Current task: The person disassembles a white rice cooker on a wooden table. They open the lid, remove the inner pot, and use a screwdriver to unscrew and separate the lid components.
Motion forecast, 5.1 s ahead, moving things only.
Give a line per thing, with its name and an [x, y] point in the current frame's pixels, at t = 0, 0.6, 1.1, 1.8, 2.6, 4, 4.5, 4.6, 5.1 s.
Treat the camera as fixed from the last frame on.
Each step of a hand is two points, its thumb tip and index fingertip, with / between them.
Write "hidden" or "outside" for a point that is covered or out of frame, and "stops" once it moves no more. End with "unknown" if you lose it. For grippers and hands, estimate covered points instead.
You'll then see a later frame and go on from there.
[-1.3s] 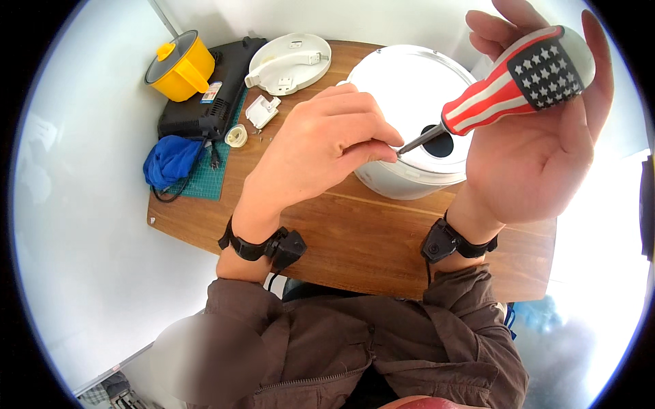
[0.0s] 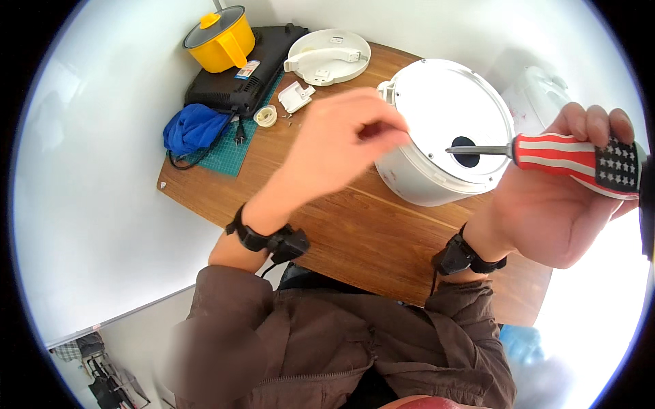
stars-and-stripes screwdriver: [561, 157] [552, 136] [561, 142] [579, 155] [601, 188] [591, 168] [550, 131] [539, 123] [518, 108]
white rice cooker with metal lid plate: [445, 131] [445, 131] [445, 131] [445, 131] [449, 127] [427, 131] [429, 124] stops
small metal screw: hidden [288, 137] [299, 152] [309, 149] [331, 144] hidden hidden hidden hidden
left hand: [398, 137]/[396, 128] [287, 142]/[286, 138] [294, 150]/[289, 137] [300, 148]/[299, 141] [463, 206]/[476, 160] [393, 175]/[436, 168] [392, 145]/[425, 144] [405, 154]/[430, 146] [402, 165]/[420, 150]
right hand: [636, 190]/[629, 154] [627, 170]/[618, 113] [635, 180]/[627, 116] unknown

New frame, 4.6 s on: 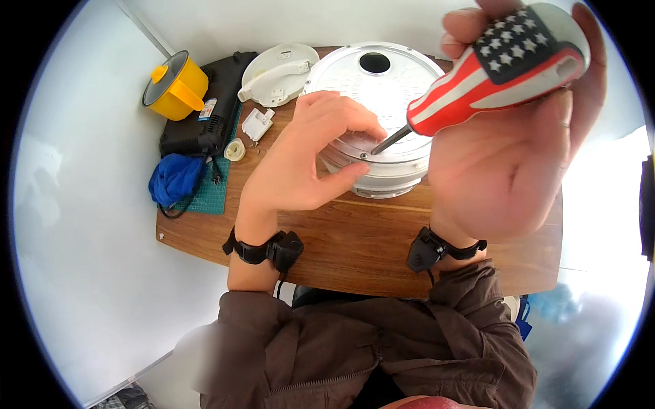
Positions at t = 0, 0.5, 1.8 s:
stars-and-stripes screwdriver: [476, 85] [442, 77] [419, 82]
right hand: [574, 112]/[563, 23] [536, 90]/[522, 3] [534, 130]/[506, 2]

